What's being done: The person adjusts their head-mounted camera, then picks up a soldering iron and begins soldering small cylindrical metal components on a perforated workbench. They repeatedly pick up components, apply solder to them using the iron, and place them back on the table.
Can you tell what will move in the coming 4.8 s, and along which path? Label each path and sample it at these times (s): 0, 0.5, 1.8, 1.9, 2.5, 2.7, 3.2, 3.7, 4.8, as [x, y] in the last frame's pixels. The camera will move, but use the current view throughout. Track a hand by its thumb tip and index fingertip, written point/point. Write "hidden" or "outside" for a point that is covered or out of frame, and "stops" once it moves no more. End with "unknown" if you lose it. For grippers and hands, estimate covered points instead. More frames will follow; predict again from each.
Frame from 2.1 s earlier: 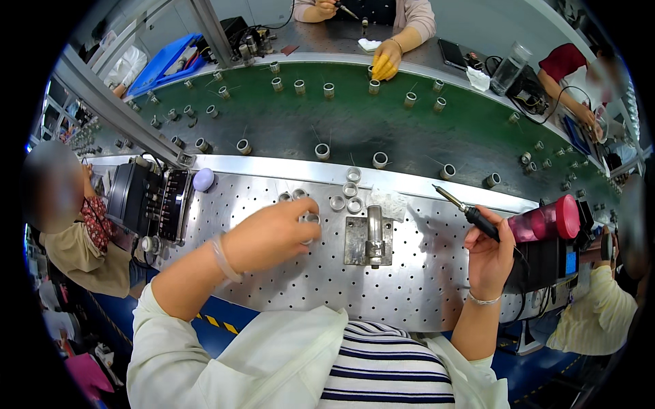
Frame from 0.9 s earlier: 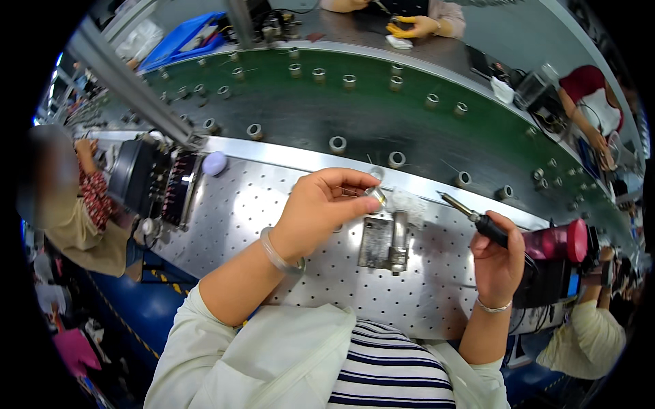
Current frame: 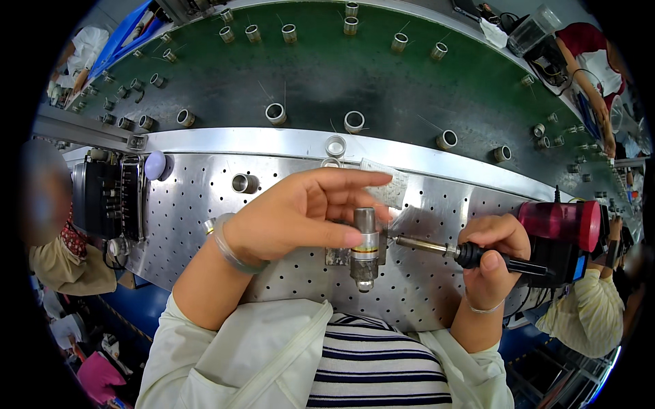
left hand: [359, 248]/[383, 173] [362, 238]/[384, 183] [337, 230]/[348, 175] [352, 232]/[366, 176] [367, 242]/[390, 176] [365, 278]/[391, 184] [378, 297]/[392, 203] [375, 241]/[396, 198] [411, 234]/[425, 214]
right hand: [490, 253]/[479, 241] [499, 256]/[485, 236] [494, 246]/[479, 231] [492, 250]/[477, 233] [489, 263]/[482, 245] [486, 258]/[481, 245] [496, 256]/[489, 241] [477, 266]/[477, 250] unknown

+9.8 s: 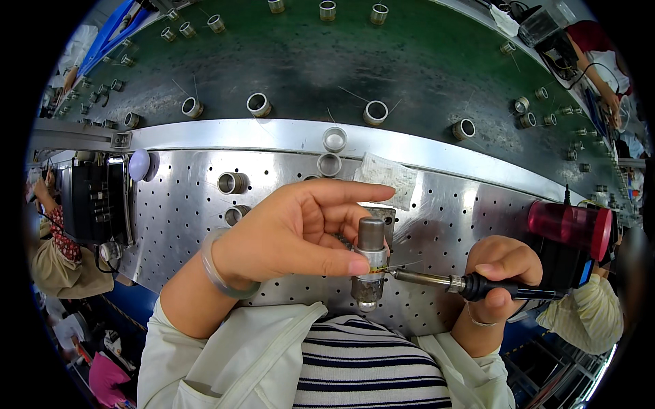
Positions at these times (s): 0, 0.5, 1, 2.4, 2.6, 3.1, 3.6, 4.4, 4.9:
black-handled soldering iron: [474, 286] [466, 288] [474, 287] [470, 285] [494, 279] [503, 258] [503, 254] [491, 264] [481, 282]
small metal cylinder with wire leads: [372, 264] [372, 264] [372, 263] [375, 262] [373, 261] [152, 63] [151, 75] stops
small metal cylinder with wire leads: [231, 183] [231, 183] [231, 183] [231, 183] [231, 183] [231, 183] [235, 182] [381, 237] [383, 259]
left hand: [363, 271]/[388, 193] [362, 269]/[387, 193] [363, 271]/[384, 186] [369, 269]/[388, 187] [363, 263]/[390, 181] [166, 66]/[159, 54] [223, 187]/[232, 170] [372, 244]/[378, 231] [376, 259]/[410, 214]
right hand: [485, 302]/[485, 269] [469, 309]/[478, 275] [478, 306]/[483, 272] [477, 301]/[484, 268] [512, 288]/[508, 258] [526, 263]/[514, 241] [525, 259]/[515, 240] [509, 269]/[502, 247] [490, 287]/[489, 266]

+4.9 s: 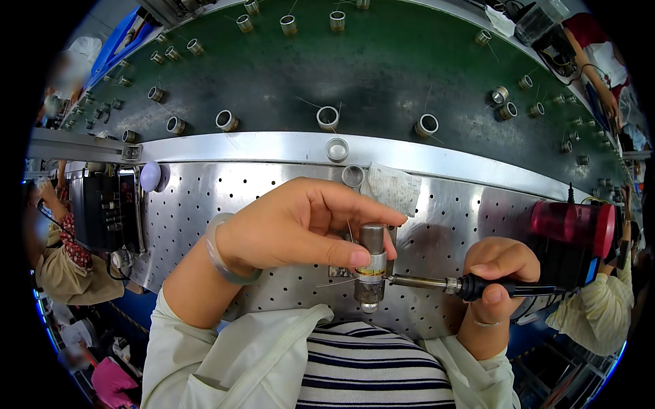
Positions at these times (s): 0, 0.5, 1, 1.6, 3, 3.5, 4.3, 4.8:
black-handled soldering iron: [471, 287] [468, 286] [470, 289] [474, 290] [483, 285] [484, 285] [490, 285] [480, 289]
small metal cylinder with wire leads: [372, 266] [373, 267] [378, 269] [383, 270] [393, 268] stops
left hand: [363, 266]/[398, 221] [370, 265]/[403, 214] [372, 278]/[407, 214] [374, 281]/[410, 212] [379, 270]/[410, 208] stops
right hand: [479, 291]/[480, 270] [474, 294]/[478, 269] [477, 302]/[482, 274] [479, 306]/[485, 275] [490, 300]/[494, 268] [490, 299]/[495, 266] [488, 306]/[498, 271] [481, 312]/[491, 278]

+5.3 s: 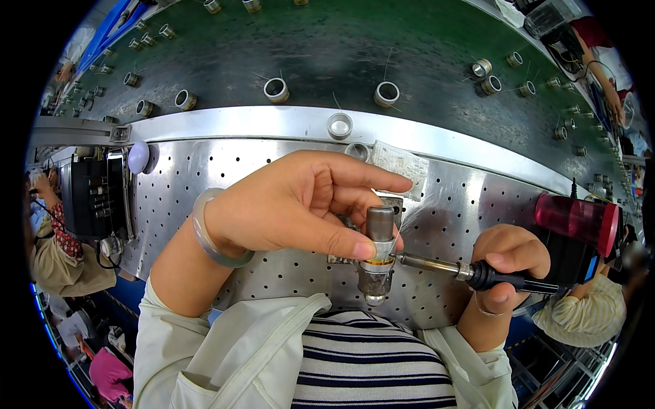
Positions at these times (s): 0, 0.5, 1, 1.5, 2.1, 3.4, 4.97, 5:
black-handled soldering iron: [481, 276] [484, 279] [480, 281] [482, 278] [481, 278] [509, 237] [492, 272] [492, 274]
small metal cylinder with wire leads: [380, 256] [384, 256] [387, 257] [388, 255] [388, 254] [150, 67] stops
small metal cylinder with wire leads: hidden hidden hidden hidden hidden [239, 213] [393, 255] [394, 253]
left hand: [366, 256]/[403, 186] [369, 258]/[407, 186] [374, 260]/[410, 186] [384, 264]/[411, 185] [387, 264]/[411, 188] [229, 201]/[230, 159] [385, 258]/[409, 183] [384, 258]/[410, 184]
right hand: [479, 302]/[490, 261] [486, 299]/[494, 262] [480, 303]/[491, 265] [482, 299]/[493, 263] [481, 298]/[491, 265] [534, 232]/[517, 228] [510, 281]/[505, 254] [509, 285]/[505, 257]

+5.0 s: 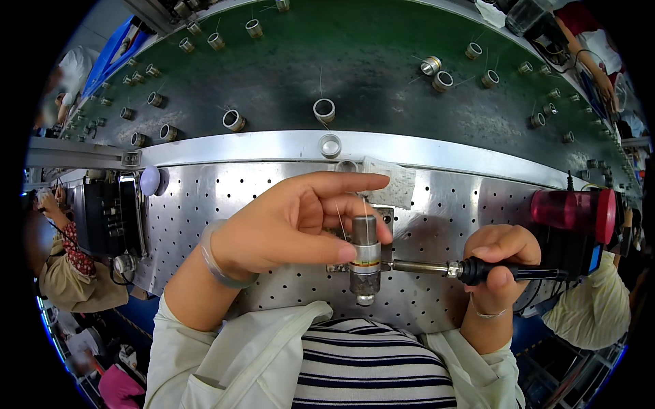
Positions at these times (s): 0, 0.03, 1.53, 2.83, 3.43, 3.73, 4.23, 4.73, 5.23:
black-handled soldering iron: [472, 271] [472, 273] [466, 281] [474, 272] [474, 268] [475, 271] [473, 275] [477, 271] [511, 250]
small metal cylinder with wire leads: [365, 258] [366, 256] [372, 255] [378, 256] [382, 256] [383, 256] [386, 254] [390, 254] [340, 134]
left hand: [359, 261]/[386, 192] [358, 261]/[386, 193] [360, 275]/[363, 259] [365, 262]/[392, 194] [370, 263]/[393, 194] [372, 263]/[394, 194] [376, 261]/[394, 191] [385, 260]/[398, 187] [317, 133]/[328, 80]
right hand: [490, 278]/[486, 252] [489, 283]/[485, 255] [463, 306]/[478, 267] [477, 291]/[486, 254] [479, 285]/[486, 250] [476, 286]/[485, 253] [471, 294]/[484, 261] [477, 292]/[487, 255] [528, 262]/[517, 241]

